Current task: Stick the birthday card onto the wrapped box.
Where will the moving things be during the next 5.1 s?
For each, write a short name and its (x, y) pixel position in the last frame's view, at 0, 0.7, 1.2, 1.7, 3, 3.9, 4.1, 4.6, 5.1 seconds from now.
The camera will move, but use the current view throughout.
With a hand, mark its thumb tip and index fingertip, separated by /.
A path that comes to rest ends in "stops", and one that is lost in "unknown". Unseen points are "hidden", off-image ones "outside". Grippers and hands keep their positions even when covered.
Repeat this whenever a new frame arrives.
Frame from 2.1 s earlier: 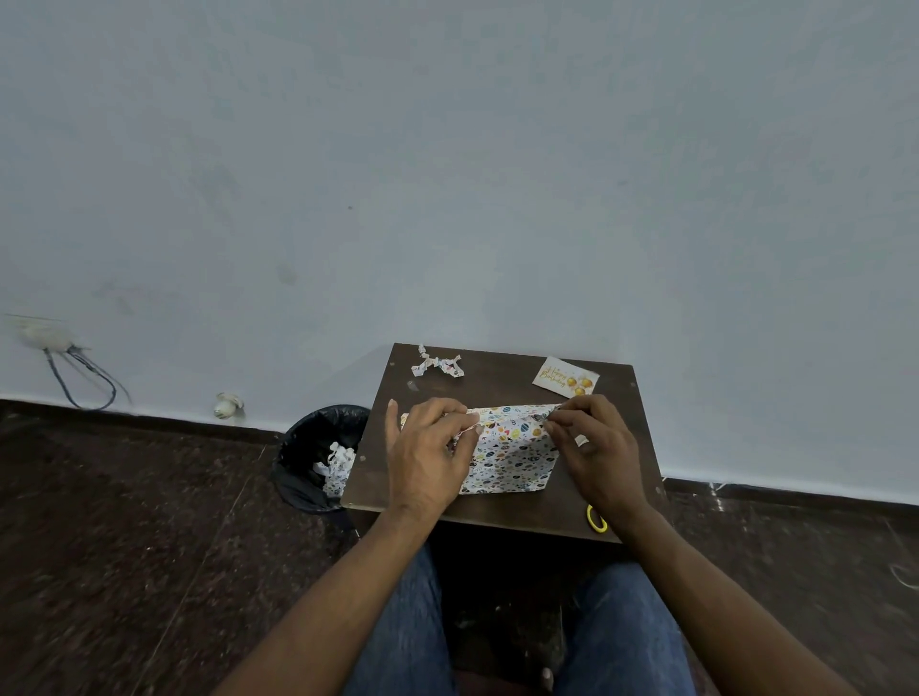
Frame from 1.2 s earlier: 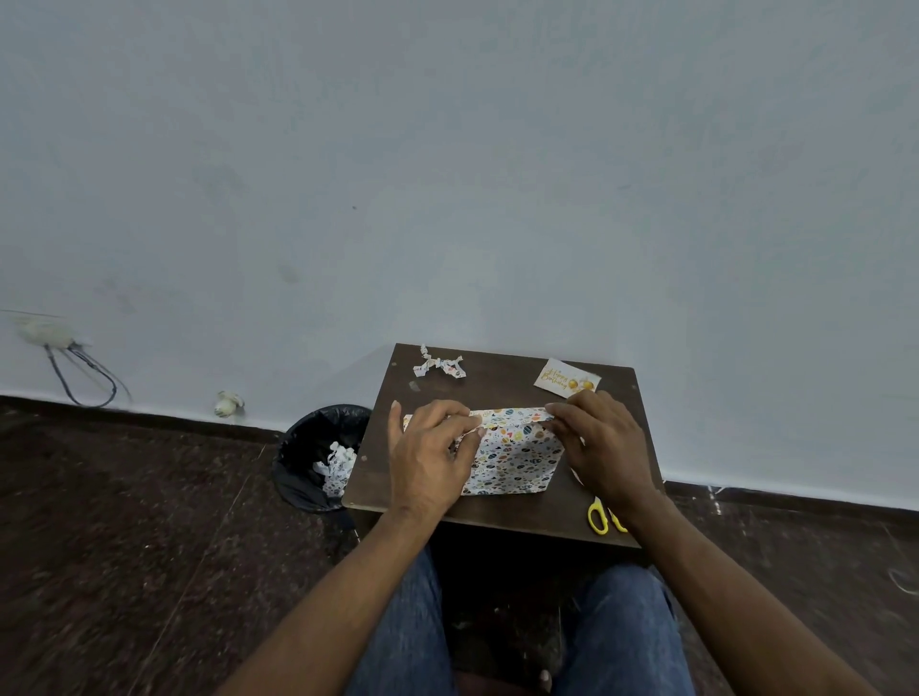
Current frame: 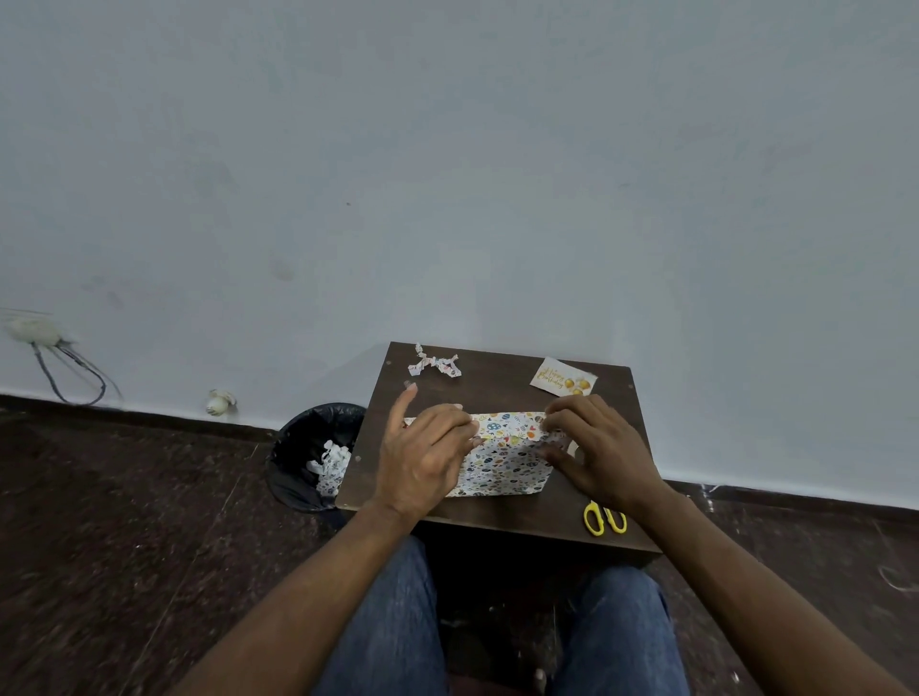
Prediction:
left hand: (470, 430)/(469, 427) (473, 433)/(472, 423) (467, 423)/(466, 405) (470, 449)/(462, 417) (442, 459)/(443, 433) (425, 420)/(434, 426) (427, 427)/(433, 427) (432, 437)/(435, 430) (433, 444)/(414, 431)
right hand: (537, 445)/(546, 427) (508, 456)/(495, 399) (506, 459)/(494, 402) (501, 428)/(487, 398) (495, 440)/(483, 405) (496, 442)/(487, 408) (497, 442)/(485, 408) (499, 438)/(485, 403) (495, 442)/(480, 402)

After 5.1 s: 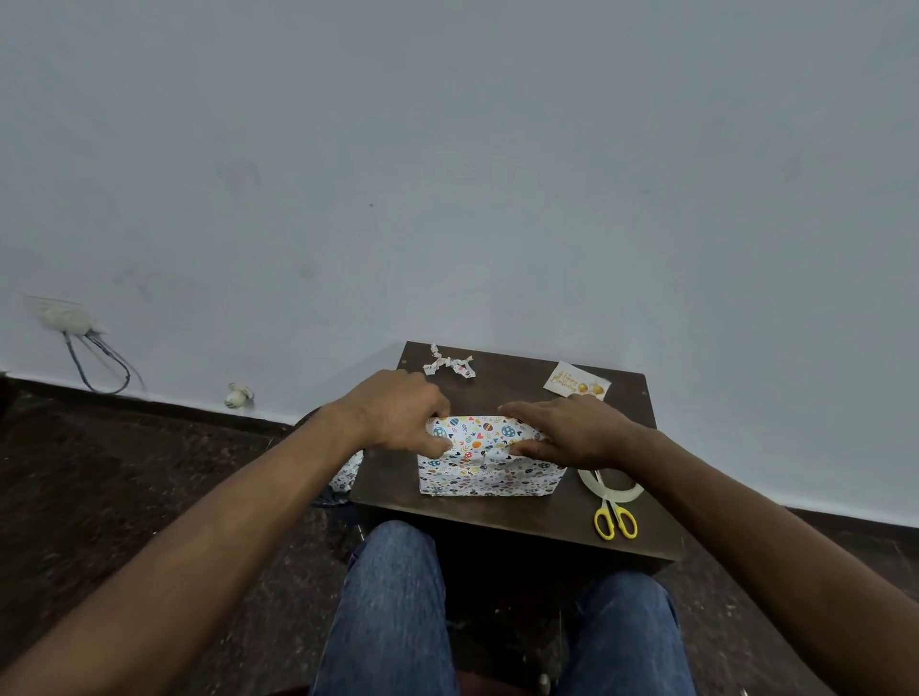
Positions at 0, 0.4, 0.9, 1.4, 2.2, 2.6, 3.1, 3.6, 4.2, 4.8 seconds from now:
box wrapped in patterned paper: (488, 456) (489, 456) (493, 440) (516, 443) (485, 444) stops
left hand: (448, 441)/(430, 427) (454, 448)/(444, 423) (459, 405)/(453, 357) (508, 478)/(483, 440) (454, 483)/(430, 440) (452, 488)/(431, 442) (452, 488)/(434, 441) (463, 498)/(480, 470) (465, 498)/(466, 499) (460, 493)/(465, 479)
right hand: (509, 441)/(495, 401) (510, 443)/(500, 407) (514, 429)/(521, 406) (540, 458)/(534, 479) (480, 485)/(474, 499) (480, 484)/(487, 515) (520, 510)/(519, 480) (522, 495)/(527, 492) (520, 493)/(525, 490) (521, 484)/(521, 479)

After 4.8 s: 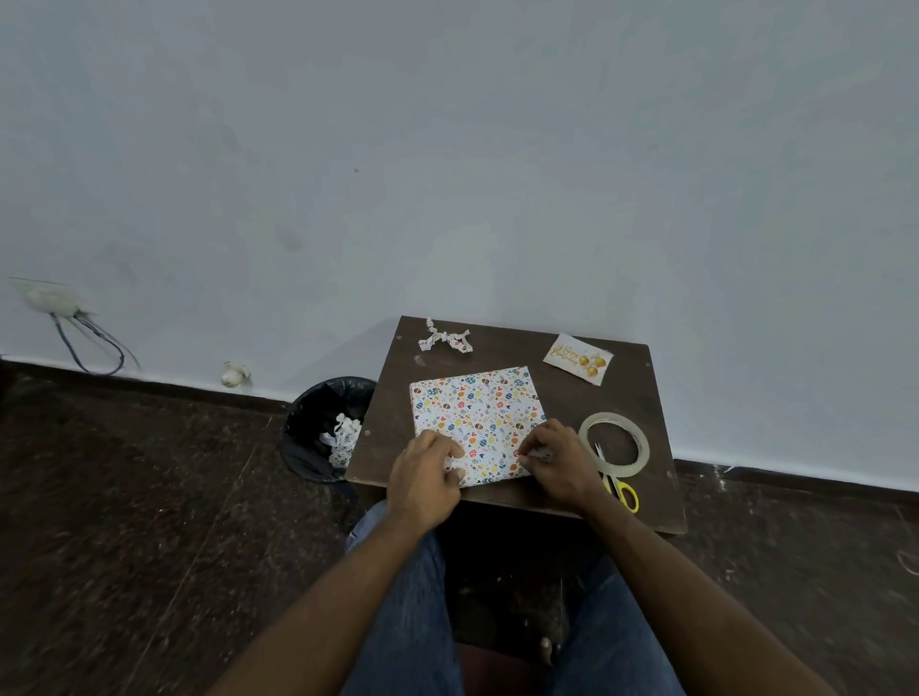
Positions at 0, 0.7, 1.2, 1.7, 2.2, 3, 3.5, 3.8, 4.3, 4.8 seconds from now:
roll of clear tape: (615, 445) (615, 445) (615, 445) (615, 445) (615, 445) (615, 445) (615, 445) (611, 442) (613, 435) (576, 453)
left hand: (457, 471)/(462, 458) (465, 481)/(455, 448) (467, 474)/(458, 457) (453, 473)/(451, 473) (463, 495)/(482, 465) (474, 484)/(494, 474) (476, 480)/(495, 470) (476, 478)/(494, 470) (478, 481)/(496, 474) (519, 449)/(521, 442)
right hand: (519, 461)/(519, 456) (519, 462)/(516, 458) (519, 486)/(518, 448) (521, 459)/(517, 448) (517, 461)/(515, 450) (584, 391)/(581, 386) (589, 407)/(592, 409) (596, 401)/(594, 399) (636, 416)/(631, 412) (581, 432)/(581, 431)

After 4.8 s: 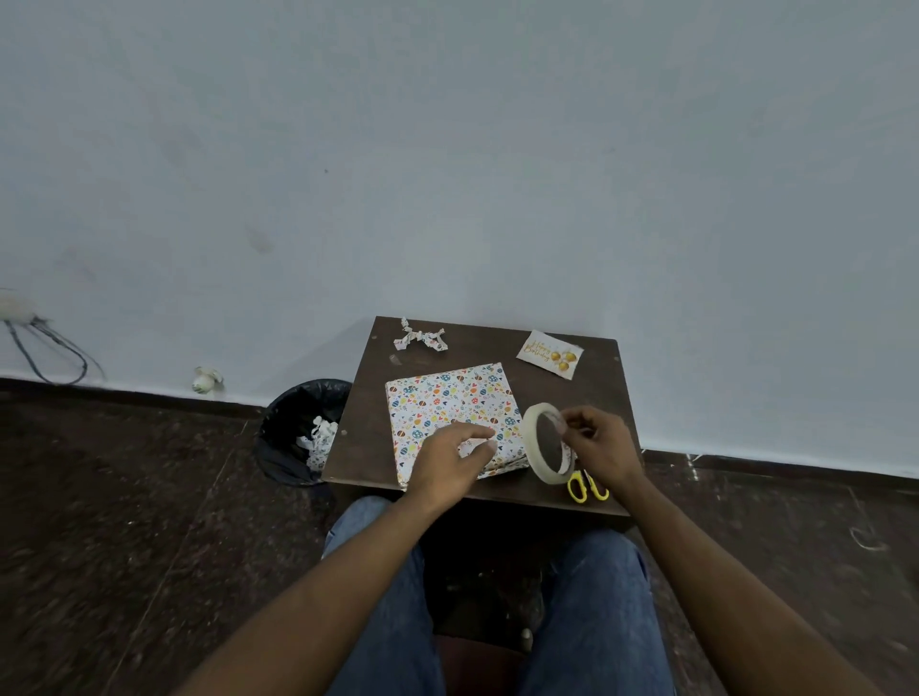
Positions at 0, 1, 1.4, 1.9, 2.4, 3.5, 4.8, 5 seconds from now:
roll of clear tape: (547, 443) (524, 478) (516, 476) (520, 481) (518, 484) (513, 489) (504, 495) (505, 498)
left hand: (492, 442)/(495, 436) (494, 452)/(490, 465) (488, 439)/(492, 448) (505, 436)/(498, 442) (509, 444)/(507, 431) (521, 455)/(513, 431) (503, 444)/(512, 417) (502, 446)/(514, 421)
right hand: (553, 424)/(553, 423) (538, 460)/(540, 444) (504, 472)/(503, 463) (500, 470)/(514, 494) (505, 480)/(505, 443) (509, 475)/(508, 444) (588, 487)/(606, 488) (581, 500)/(602, 494)

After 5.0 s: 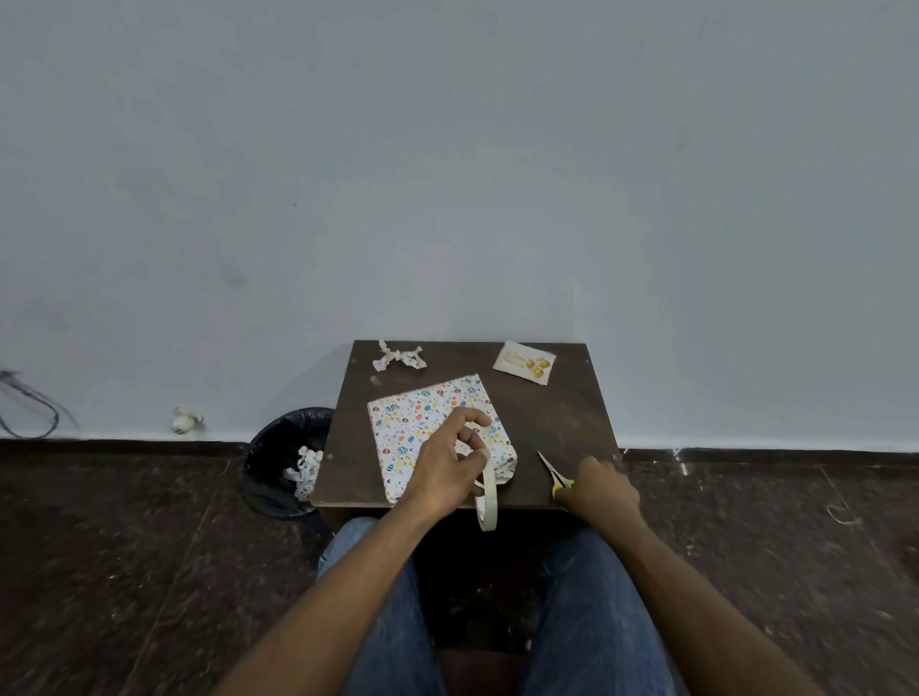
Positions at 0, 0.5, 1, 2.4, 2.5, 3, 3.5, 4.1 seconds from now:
roll of clear tape: (485, 494) (476, 496) (475, 507) (475, 493) (474, 489) (475, 475) (477, 462) (502, 445)
yellow-handled scissors: (557, 479) (541, 479) (524, 489) (570, 458) stops
left hand: (482, 449)/(490, 424) (473, 453)/(486, 428) (475, 465)/(490, 439) (471, 455)/(480, 415) (468, 454)/(477, 413) (477, 440)/(466, 404) (472, 425)/(447, 393) (466, 439)/(454, 409)
right hand: (563, 496)/(583, 488) (545, 493)/(550, 495) (528, 501)/(533, 499) (567, 469)/(591, 474) (565, 468)/(591, 462) (557, 455)/(569, 464) (457, 488)/(478, 490) (483, 478)/(515, 486)

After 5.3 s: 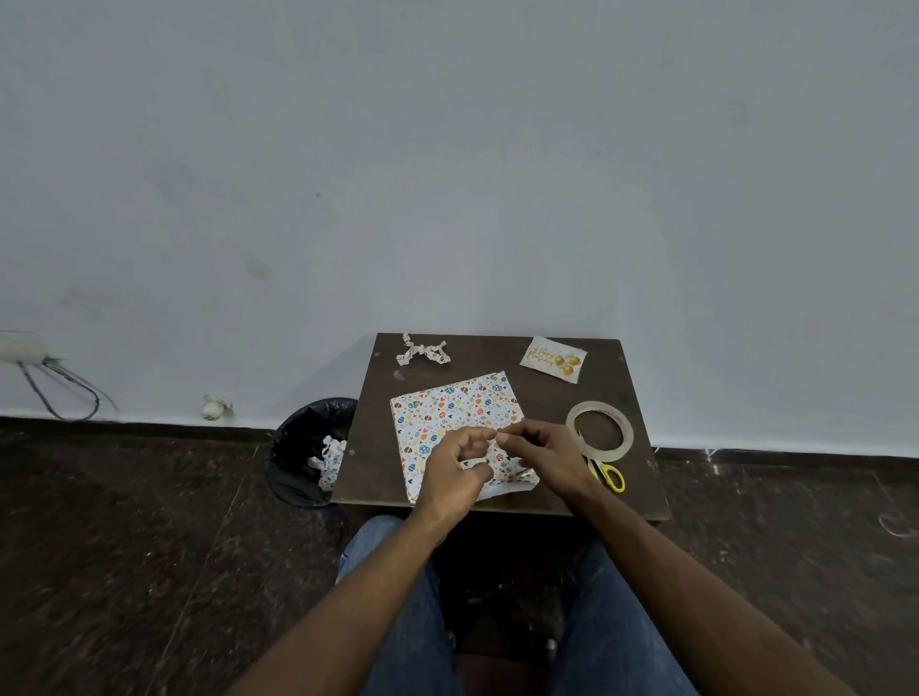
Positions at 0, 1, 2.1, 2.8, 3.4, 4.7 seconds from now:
left hand: (485, 469)/(496, 433) (466, 494)/(470, 444) (461, 476)/(468, 445) stops
right hand: (498, 437)/(496, 444) (531, 477)/(531, 488) (517, 463)/(514, 469) (515, 460)/(512, 473) (514, 450)/(516, 472) (515, 461)/(537, 472)

